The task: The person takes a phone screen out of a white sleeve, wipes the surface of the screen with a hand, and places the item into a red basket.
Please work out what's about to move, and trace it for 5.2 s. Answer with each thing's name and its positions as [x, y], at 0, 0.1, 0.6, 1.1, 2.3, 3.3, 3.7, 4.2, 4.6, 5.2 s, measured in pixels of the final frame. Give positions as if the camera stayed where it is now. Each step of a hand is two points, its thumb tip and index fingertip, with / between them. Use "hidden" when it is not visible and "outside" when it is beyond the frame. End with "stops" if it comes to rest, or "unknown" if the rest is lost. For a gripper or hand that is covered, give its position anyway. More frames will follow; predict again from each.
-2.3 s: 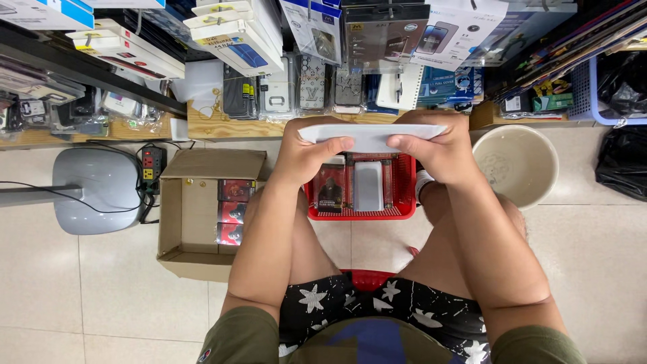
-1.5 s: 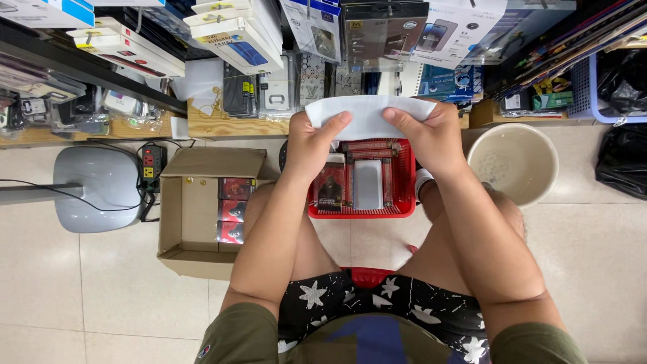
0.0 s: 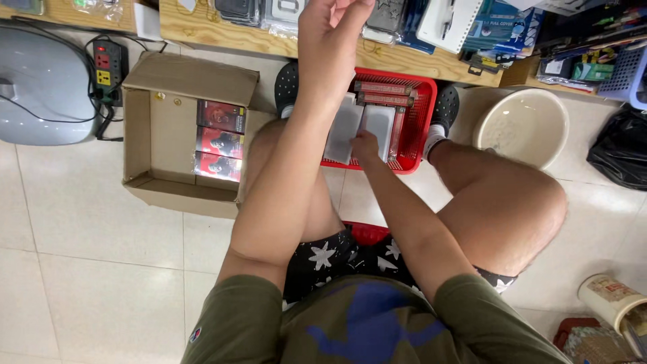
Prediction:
white protective sleeve: [378, 129] [378, 129] [378, 126] [382, 130] [449, 39] [469, 54] [464, 56] [541, 140] [547, 167] [528, 159]
black glass phone screen protector: hidden hidden hidden hidden hidden outside outside [495, 63] [551, 69] [584, 79]
left hand: outside outside outside [405, 5]/outside outside/[417, 2] [407, 16]/[481, 37] [406, 11]/[473, 37] [481, 78]/[500, 115] [490, 135]/[510, 125] [486, 109]/[510, 126]
right hand: [354, 143]/[351, 135] [349, 143]/[343, 140] [366, 144]/[398, 129] [398, 141]/[397, 138] [404, 87]/[394, 104] [406, 103]/[400, 96] [414, 109]/[408, 107] [516, 49]/[508, 53] [624, 21]/[571, 8] outside

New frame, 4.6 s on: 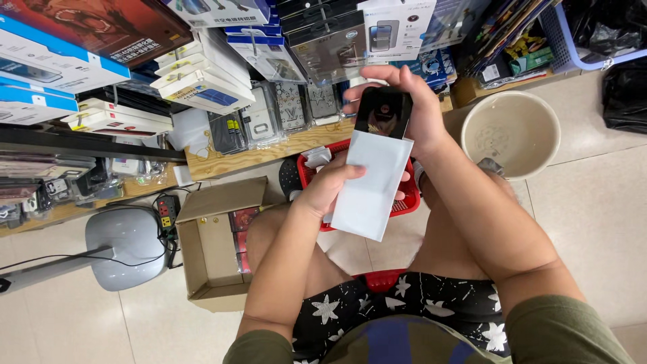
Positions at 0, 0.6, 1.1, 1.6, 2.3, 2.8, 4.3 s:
white protective sleeve: [370, 184] [373, 181] [356, 178] [336, 161] [321, 157] [273, 141] [283, 141]
black glass phone screen protector: [382, 115] [403, 113] [363, 155] [341, 149] [326, 150] [270, 134] [276, 140]
left hand: [365, 171]/[398, 155] [365, 154]/[402, 154] [337, 140]/[379, 141] [318, 136]/[363, 130] [304, 139]/[327, 124] [242, 128]/[278, 105] [233, 122]/[283, 108]
right hand: [399, 75]/[369, 80] [459, 30]/[403, 49] [384, 79]/[345, 106] [393, 99]/[356, 66] [345, 159]/[320, 114] [318, 220]/[291, 186] [320, 196]/[296, 154]

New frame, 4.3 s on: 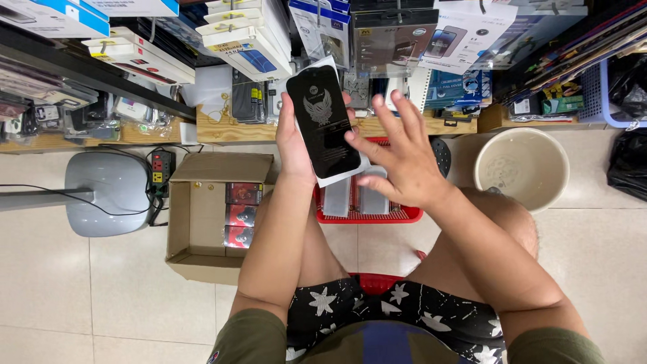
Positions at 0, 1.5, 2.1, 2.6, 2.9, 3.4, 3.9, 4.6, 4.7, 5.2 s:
white protective sleeve: [330, 124] [368, 149] [364, 152] [366, 150] [357, 148] [333, 127] [328, 132] [347, 147] [337, 140] [325, 137]
black glass phone screen protector: [323, 121] [373, 150] [373, 153] [381, 151] [371, 147] [337, 127] [329, 124] [361, 146] [350, 138] [338, 136]
left hand: [284, 91]/[340, 90] [347, 123]/[385, 113] [351, 129]/[383, 107] [360, 115]/[396, 108] [346, 102]/[390, 104] [301, 95]/[359, 99] [294, 88]/[346, 94] [355, 105]/[366, 115] [337, 103]/[353, 111] [323, 97]/[346, 101]
right hand: [358, 189]/[343, 141] [377, 170]/[377, 114] [388, 157]/[382, 103] [371, 170]/[366, 115] [361, 183]/[350, 129] [345, 220]/[324, 179] [366, 215]/[343, 179] [386, 177]/[371, 115] [378, 193]/[357, 134] [379, 224]/[348, 176]

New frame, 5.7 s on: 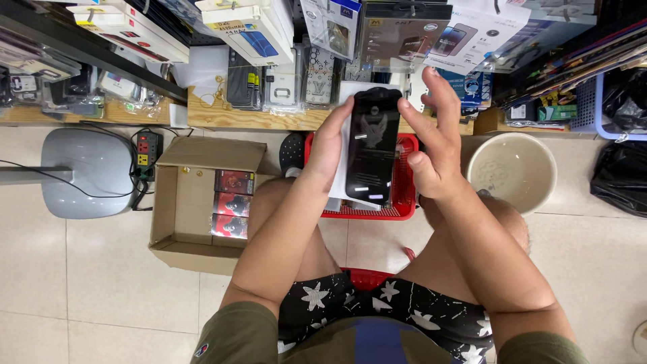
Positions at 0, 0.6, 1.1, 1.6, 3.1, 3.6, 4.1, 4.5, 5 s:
white protective sleeve: [356, 145] [354, 130] [351, 127] [325, 109] [320, 119] [317, 118] [314, 119] [343, 131] [369, 145]
black glass phone screen protector: [372, 146] [362, 141] [362, 134] [333, 113] [327, 116] [324, 116] [328, 122] [349, 128] [381, 141]
left hand: [368, 99]/[379, 101] [325, 88]/[368, 80] [326, 93]/[377, 85] [283, 87]/[306, 64] [273, 99]/[302, 81] [271, 95]/[297, 77] [284, 79]/[311, 69] [322, 90]/[355, 82] [385, 132]/[374, 72]
right hand: [415, 163]/[399, 105] [390, 150]/[380, 97] [396, 133]/[376, 98] [368, 165]/[362, 118] [349, 195]/[339, 146] [348, 193]/[340, 145] [345, 202]/[331, 165] [357, 187]/[342, 154] [396, 165]/[373, 128]

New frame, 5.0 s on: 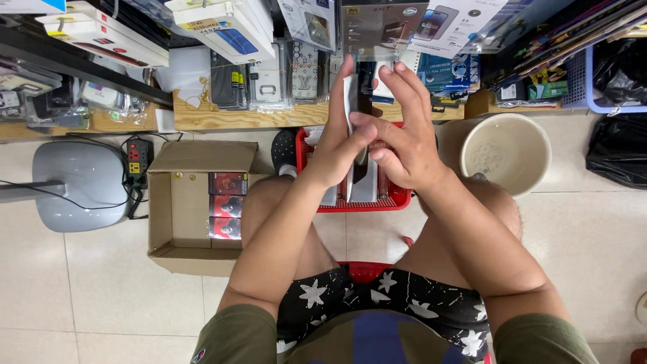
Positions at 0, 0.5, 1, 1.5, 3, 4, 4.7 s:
white protective sleeve: [349, 136] [363, 136] [369, 125] [370, 119] [333, 111] [346, 113] [352, 115]
black glass phone screen protector: [361, 131] [376, 123] [385, 119] [389, 114] [434, 107] [437, 116] [436, 104]
left hand: [362, 122]/[349, 61] [398, 151]/[369, 72] [399, 152]/[374, 79] [401, 156]/[369, 75] [335, 98]/[321, 59] [348, 100]/[343, 101] [355, 104]/[352, 106]
right hand: [377, 155]/[353, 119] [404, 154]/[375, 104] [407, 146]/[386, 91] [385, 133]/[383, 75] [484, 65]/[432, 44] [484, 72]/[429, 55] [482, 60]/[433, 42]

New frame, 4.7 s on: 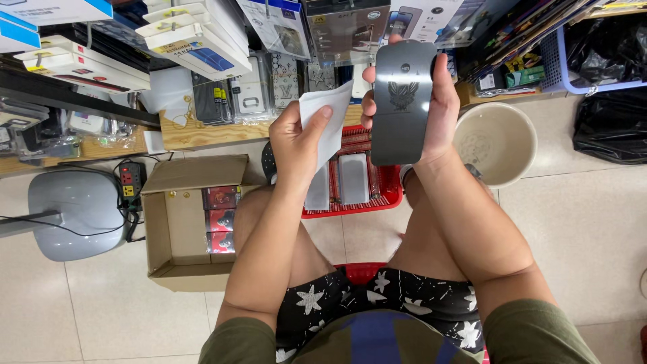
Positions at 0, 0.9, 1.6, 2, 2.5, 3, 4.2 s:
white protective sleeve: [326, 121] [334, 111] [334, 116] [338, 131] [351, 130] [337, 154] [346, 121]
black glass phone screen protector: [402, 103] [420, 89] [412, 100] [412, 81] [377, 99] hidden hidden
left hand: [327, 111]/[325, 112] [334, 113]/[328, 120] [338, 114]/[325, 123] [339, 118]/[336, 126] [357, 126]/[350, 133] [342, 123]/[337, 128] [327, 116]/[311, 114]
right hand: [440, 58]/[393, 45] [472, 52]/[428, 14] [461, 62]/[405, 43] [466, 54]/[447, 22] [400, 101]/[412, 56] [355, 121]/[337, 111] [361, 117]/[364, 109]

